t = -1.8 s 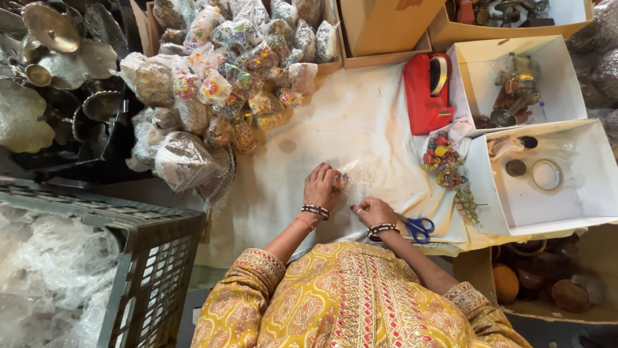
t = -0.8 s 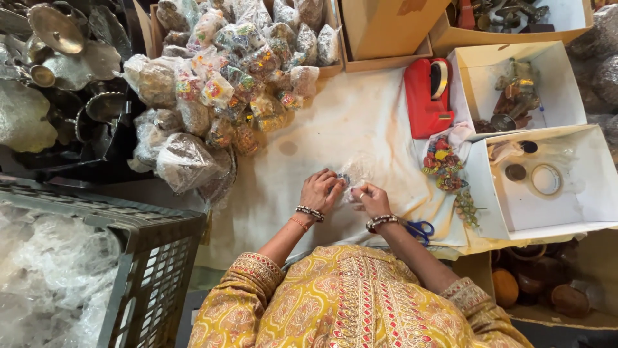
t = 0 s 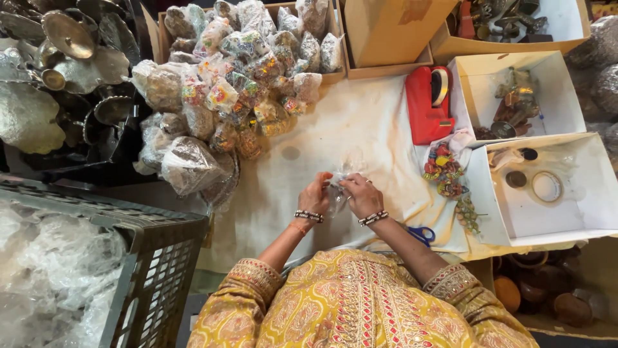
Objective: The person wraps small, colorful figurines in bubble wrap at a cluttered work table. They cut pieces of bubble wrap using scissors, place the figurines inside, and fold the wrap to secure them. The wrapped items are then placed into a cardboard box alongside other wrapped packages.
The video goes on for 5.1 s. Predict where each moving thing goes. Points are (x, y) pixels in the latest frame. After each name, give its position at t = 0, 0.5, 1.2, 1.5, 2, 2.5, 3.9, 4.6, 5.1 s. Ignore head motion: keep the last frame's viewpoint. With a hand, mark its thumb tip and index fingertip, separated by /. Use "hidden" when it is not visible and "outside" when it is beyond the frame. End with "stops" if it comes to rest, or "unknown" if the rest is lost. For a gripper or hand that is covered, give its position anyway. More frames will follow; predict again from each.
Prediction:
small figurine in bubble wrap: (337, 187) (341, 185) (343, 186) (337, 186) (336, 189) (327, 194) (338, 188) (339, 195) (340, 197)
left hand: (328, 189)/(328, 176) (338, 200)/(337, 197) (347, 200)/(335, 183) (340, 201)/(340, 187) (340, 202)/(340, 193) (337, 198)/(331, 190) (333, 195)/(334, 184) (328, 187)/(328, 185) (343, 207)/(340, 190)
right hand: (343, 191)/(340, 184) (347, 193)/(341, 181) (352, 198)/(352, 176) (365, 186)/(363, 180) (347, 188)/(344, 182) (336, 214)/(333, 191) (356, 189)/(352, 178) (350, 194)/(348, 188) (348, 196)/(345, 190)

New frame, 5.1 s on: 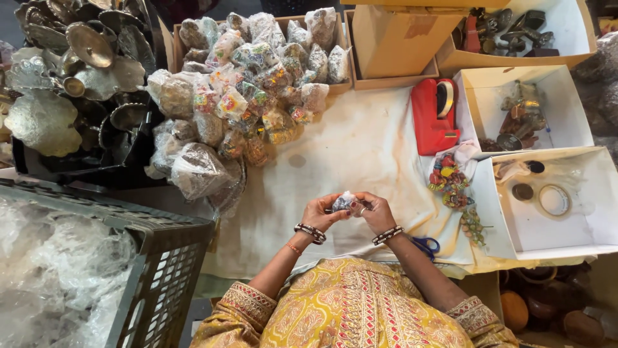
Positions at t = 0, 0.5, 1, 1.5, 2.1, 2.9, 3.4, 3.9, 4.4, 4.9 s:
small figurine in bubble wrap: (345, 203) (330, 187) (273, 88) (249, 53) (248, 50) (242, 50) (242, 50) (242, 50) (242, 50) hidden
left hand: (348, 213)/(345, 196) (332, 194)/(333, 185) (276, 94)/(265, 84) (257, 65)/(247, 53) (249, 61)/(247, 51) (280, 150)/(278, 147) (210, 74)/(205, 52) (223, 86)/(226, 78) (233, 86)/(219, 78) (235, 85)/(214, 72)
right hand: (352, 203)/(350, 197) (361, 201)/(355, 190) (360, 198)/(357, 202) (360, 194)/(358, 199) (359, 194)/(358, 198) (361, 194)/(359, 200) (362, 195)/(359, 200) (361, 194)/(358, 200) stops

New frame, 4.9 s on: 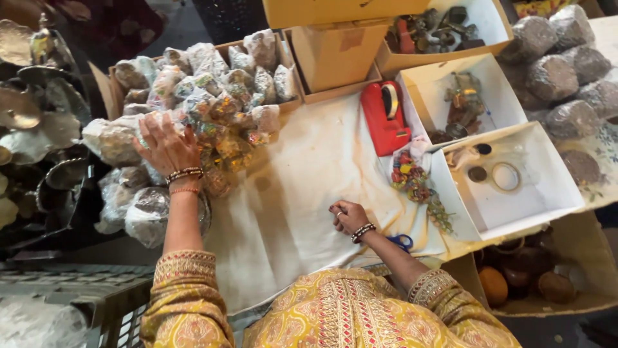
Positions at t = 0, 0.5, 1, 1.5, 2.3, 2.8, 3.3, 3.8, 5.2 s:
left hand: (187, 123)/(163, 114) (294, 225)/(287, 200) (294, 227)/(286, 205) (295, 226)/(288, 205) (294, 226)/(286, 206) (293, 224)/(285, 204) (292, 223)/(284, 203) (294, 223)/(286, 204) (266, 259)/(264, 251)
right hand: (332, 207)/(331, 212) (330, 209)/(329, 216) (340, 205)/(341, 207) (368, 190)/(374, 178) (396, 191)/(403, 175) (349, 201)/(342, 197) (350, 200)/(349, 202) (349, 202)/(346, 203) (349, 197)/(345, 196)

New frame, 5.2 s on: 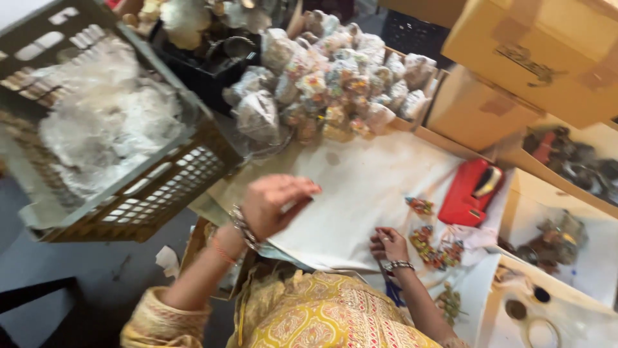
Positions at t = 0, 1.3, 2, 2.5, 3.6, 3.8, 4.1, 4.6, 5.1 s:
clear bubble wrap sheet: hidden (78, 64) (331, 104) (365, 208) (366, 194) (362, 197) (359, 205) (355, 215) (355, 213)
left hand: (311, 198)/(316, 192) (70, 57)/(70, 52) (320, 91)/(325, 76) (374, 198)/(370, 197) (341, 183)/(345, 184) (337, 186)/(342, 188) (320, 184)/(326, 180) (356, 213)/(346, 175) (359, 215)/(359, 209)
right hand: (381, 232)/(377, 230) (390, 236)/(388, 236) (380, 230)/(376, 232) (380, 219)/(379, 214) (372, 224)/(375, 219) (376, 224)/(375, 222) (381, 226)/(380, 223) (375, 224)/(376, 221) (371, 227)/(375, 221)

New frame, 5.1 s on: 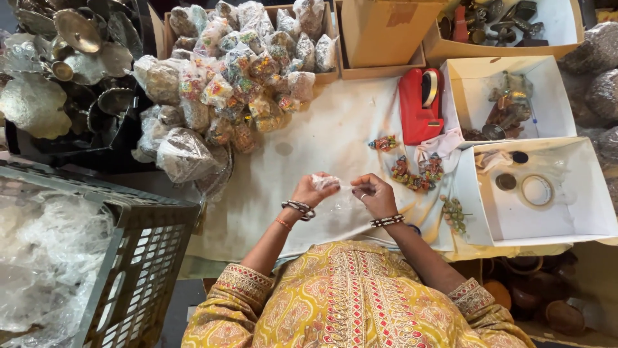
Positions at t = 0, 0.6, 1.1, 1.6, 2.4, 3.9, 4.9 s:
clear bubble wrap sheet: (333, 188) (336, 185) (335, 183) (342, 197) (333, 178) (325, 182) (324, 185)
blue-handled scissors: (411, 229) (411, 229) (411, 229) (411, 229) (411, 229) (361, 203) (354, 206)
left hand: (337, 188)/(334, 182) (321, 175)/(320, 172) (295, 173)/(292, 163) (326, 168)/(309, 148) (327, 175)/(327, 178) (318, 175)/(314, 182) (319, 188)/(320, 189)
right hand: (354, 191)/(354, 183) (360, 183)/(358, 179) (366, 177)/(364, 175) (360, 182)/(357, 176) (373, 185)/(370, 184) (368, 221)/(359, 206) (367, 220)/(356, 207)

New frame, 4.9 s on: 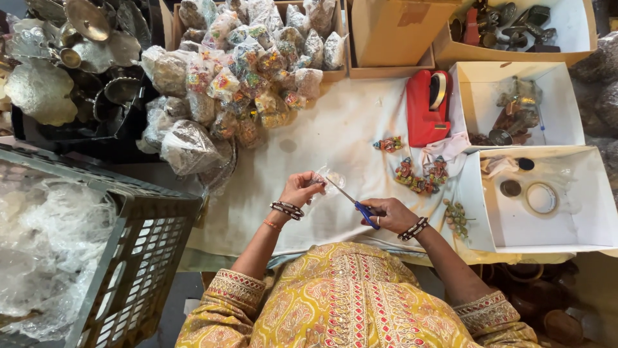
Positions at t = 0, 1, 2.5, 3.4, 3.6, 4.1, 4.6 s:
clear bubble wrap sheet: (327, 183) (325, 189) (318, 178) (343, 206) (347, 197) (358, 187) (344, 191)
blue-handled scissors: (357, 205) (354, 206) (382, 216) stops
left hand: (322, 185)/(323, 187) (326, 191)/(325, 194) (310, 172)/(311, 174) (341, 201)/(342, 202) (316, 182)/(317, 181) (283, 210)/(284, 208) (226, 246)/(217, 252)
right hand: (370, 220)/(359, 207) (365, 221)/(355, 206) (392, 231)/(392, 212) (351, 213)/(351, 211) (376, 197)/(375, 196) (381, 191)/(378, 190) (375, 181)/(370, 182)

